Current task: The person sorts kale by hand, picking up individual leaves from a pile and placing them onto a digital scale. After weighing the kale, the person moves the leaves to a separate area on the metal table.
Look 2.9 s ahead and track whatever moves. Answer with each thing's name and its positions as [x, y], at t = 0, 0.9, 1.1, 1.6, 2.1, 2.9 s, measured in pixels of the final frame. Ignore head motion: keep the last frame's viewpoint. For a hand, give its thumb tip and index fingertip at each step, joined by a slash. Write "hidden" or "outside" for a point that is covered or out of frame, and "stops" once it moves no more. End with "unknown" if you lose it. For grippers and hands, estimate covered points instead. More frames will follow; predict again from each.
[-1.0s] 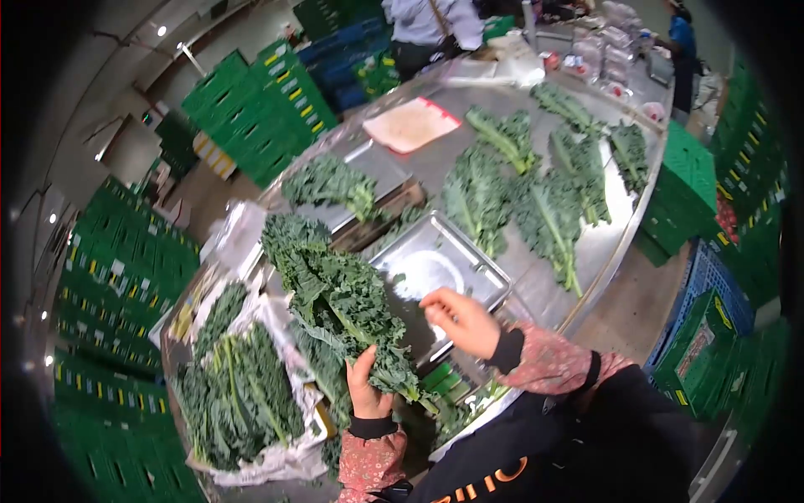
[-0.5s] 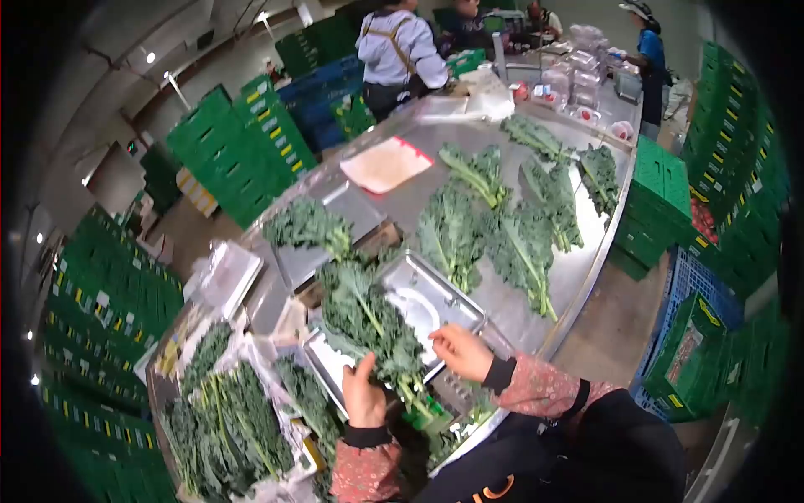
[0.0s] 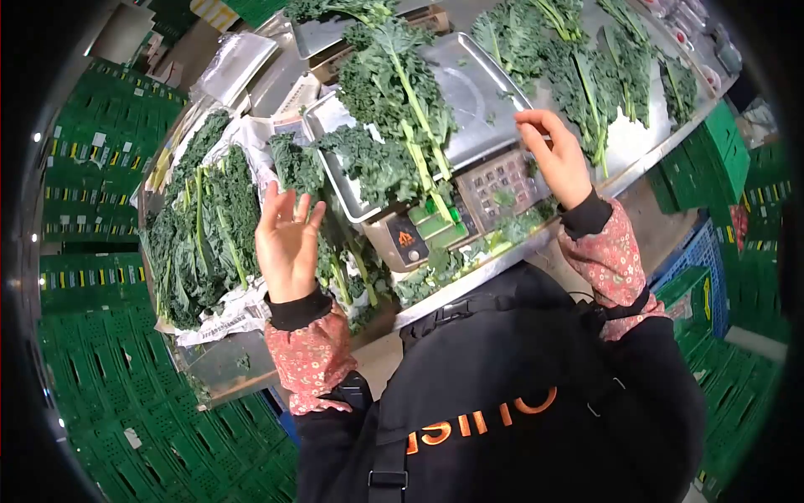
bunch of curly kale: [392, 107] [392, 107] [394, 101] [384, 77] [382, 35] [508, 4]
left hand: [280, 197]/[278, 180] [329, 157]/[330, 155] [352, 137]/[360, 139] [382, 106]/[386, 111] [430, 98]/[419, 63] [260, 209]/[235, 213]
right hand: [526, 129]/[520, 118] [493, 202]/[504, 163] [422, 187]/[461, 131] [385, 142]/[429, 92] [412, 113]/[438, 63] [518, 35]/[521, 21]

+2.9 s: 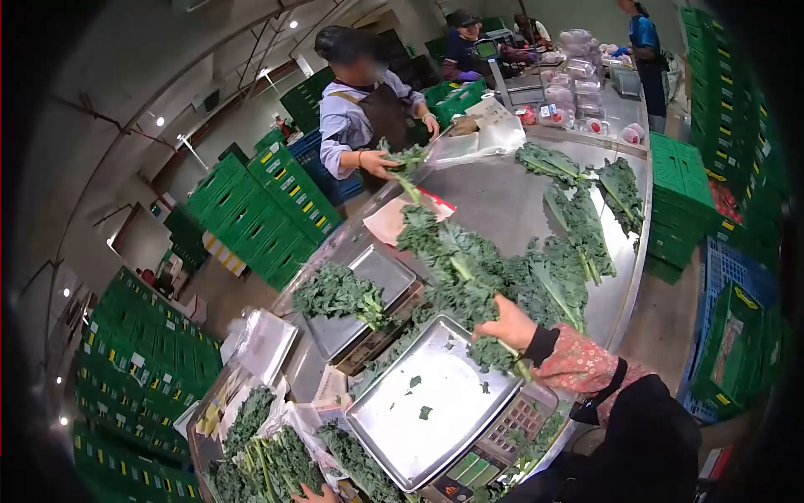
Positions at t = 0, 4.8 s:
bunch of curly kale: [462, 274] [484, 197]
left hand: [327, 482]/[304, 483] outside/[223, 495]
right hand: [476, 329]/[476, 302] outside

